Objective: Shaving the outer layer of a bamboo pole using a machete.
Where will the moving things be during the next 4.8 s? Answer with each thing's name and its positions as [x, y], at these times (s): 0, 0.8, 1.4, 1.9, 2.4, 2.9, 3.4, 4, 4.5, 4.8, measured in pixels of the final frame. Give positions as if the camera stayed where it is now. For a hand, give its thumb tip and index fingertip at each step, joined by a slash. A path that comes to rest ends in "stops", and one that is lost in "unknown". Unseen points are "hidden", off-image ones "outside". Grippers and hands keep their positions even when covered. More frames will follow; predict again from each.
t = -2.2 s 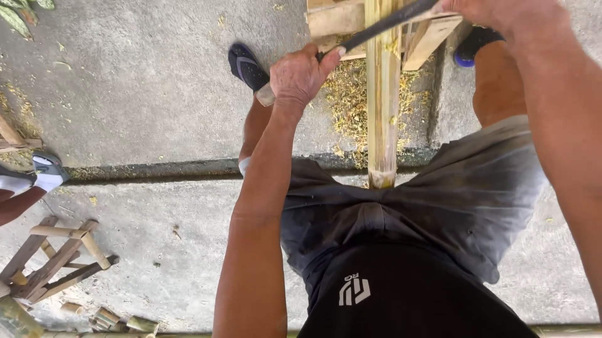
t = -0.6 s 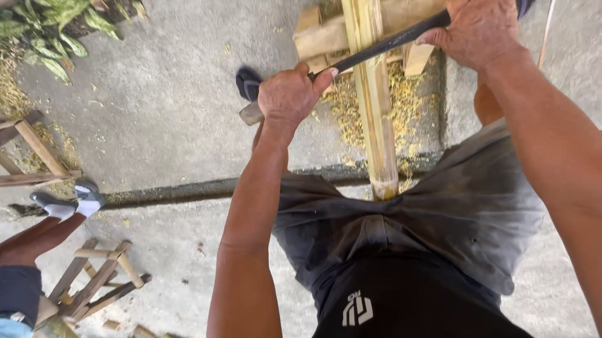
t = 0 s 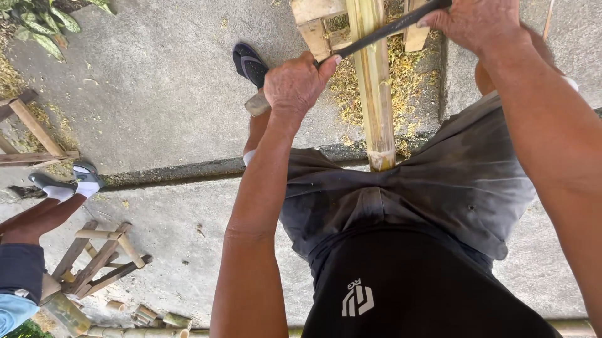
machete with dark blade and wooden handle: [374, 37] [394, 110] [390, 148] [384, 67] [396, 140] [385, 83] [395, 105] [388, 104] [389, 112] [394, 136]
left hand: [338, 59]/[309, 73] [352, 133]/[325, 139] [355, 168]/[330, 171] [340, 95]/[312, 99] [349, 158]/[325, 161] [343, 109]/[316, 112] [344, 131]/[320, 131] [343, 133]/[317, 134] [346, 142]/[321, 145] [343, 148]/[320, 148]
right hand: [424, 25]/[449, 1] [423, 104]/[458, 77] [425, 140]/[451, 119] [420, 57]/[460, 30] [426, 136]/[458, 116] [427, 73]/[461, 48] [429, 101]/[464, 74] [425, 103]/[464, 77] [432, 116]/[463, 99] [418, 135]/[453, 123]

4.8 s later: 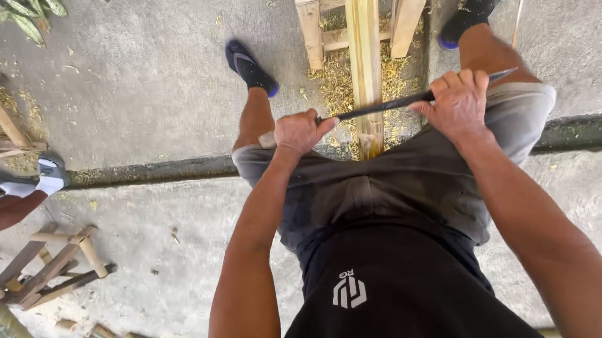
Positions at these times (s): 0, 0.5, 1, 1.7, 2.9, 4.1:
machete with dark blade and wooden handle: [386, 106] [384, 116] [375, 47] [377, 89] [377, 74] [388, 97]
left hand: [337, 117]/[312, 119] [336, 126]/[318, 125] [338, 67]/[311, 77] [341, 105]/[315, 116] [340, 97]/[315, 103] [340, 101]/[317, 109]
right hand: [409, 106]/[442, 96] [407, 121]/[435, 110] [411, 45]/[444, 22] [407, 84]/[438, 64] [411, 73]/[443, 58] [416, 87]/[448, 68]

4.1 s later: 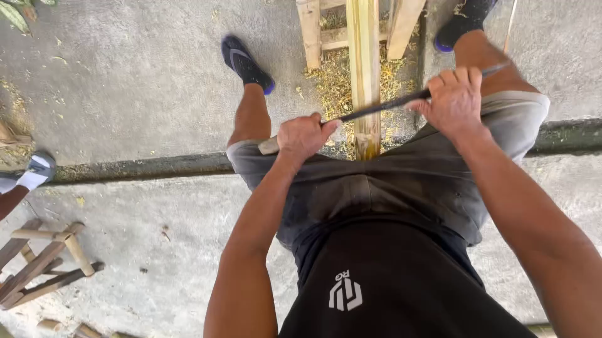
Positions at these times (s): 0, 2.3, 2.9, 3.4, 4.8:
machete with dark blade and wooden handle: [384, 106] [224, 69] [333, 12] outside outside
left hand: [339, 110]/[316, 117] [249, 122]/[249, 129] [293, 69]/[275, 52] outside outside
right hand: [411, 97]/[441, 80] outside outside outside outside

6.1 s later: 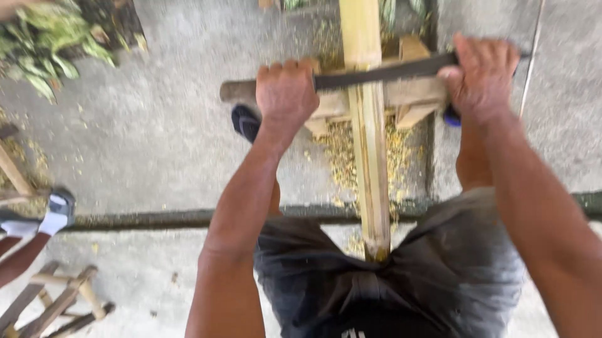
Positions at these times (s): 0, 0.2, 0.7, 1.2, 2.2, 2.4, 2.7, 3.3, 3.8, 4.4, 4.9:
machete with dark blade and wooden handle: [374, 75] [377, 72] [379, 83] [382, 82] [381, 79] [379, 79] [377, 72] [371, 71] [372, 70] [358, 53] [346, 49]
left hand: [304, 79]/[305, 71] [307, 78]/[304, 74] [301, 87]/[299, 88] [291, 99]/[289, 99] [289, 92]/[287, 94] [287, 87]/[285, 86] [288, 83]/[285, 83] [281, 88]/[282, 88] [280, 89]/[282, 88] [281, 80]/[280, 67] [289, 89]/[282, 73]
right hand: [448, 69]/[460, 40] [448, 69]/[460, 42] [447, 77]/[462, 48] [432, 81]/[456, 51] [428, 80]/[450, 49] [421, 80]/[446, 48] [422, 67]/[447, 34] [432, 69]/[450, 41] [424, 73]/[450, 43] [430, 52]/[450, 24] [415, 42]/[433, 34]

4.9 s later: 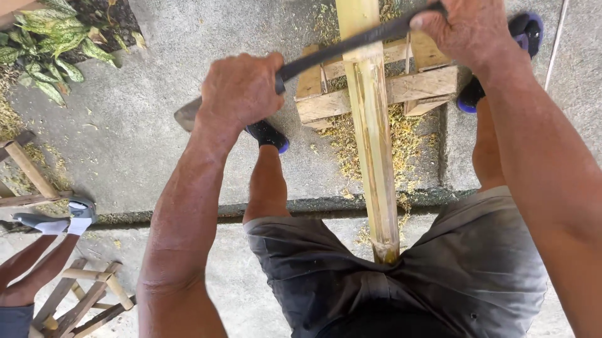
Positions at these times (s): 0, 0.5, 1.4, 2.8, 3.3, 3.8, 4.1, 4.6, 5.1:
machete with dark blade and wooden handle: [340, 47] [340, 52] [283, 85] [382, 91] [371, 56] [369, 53] [319, 44] [288, 222] [391, 326]
left hand: [280, 95]/[272, 78] [276, 105]/[277, 84] [309, 140]/[295, 139] [292, 117]/[289, 121] [281, 77]/[279, 82] [280, 80]/[279, 84] [285, 81]/[279, 75] [345, 265]/[334, 257] outside

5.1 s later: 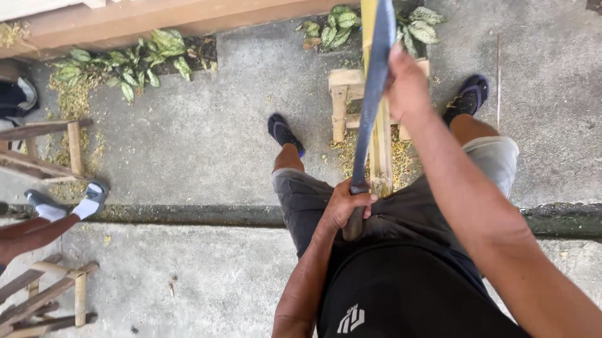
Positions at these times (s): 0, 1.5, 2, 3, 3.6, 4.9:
machete with dark blade and wooden handle: [369, 113] [360, 169] [357, 165] [355, 159] [355, 161] [362, 161]
right hand: [393, 55]/[380, 68] [565, 134]/[525, 123] [536, 137]/[511, 134] [536, 139]/[511, 135] [534, 136]/[510, 133] [539, 137]/[515, 135]

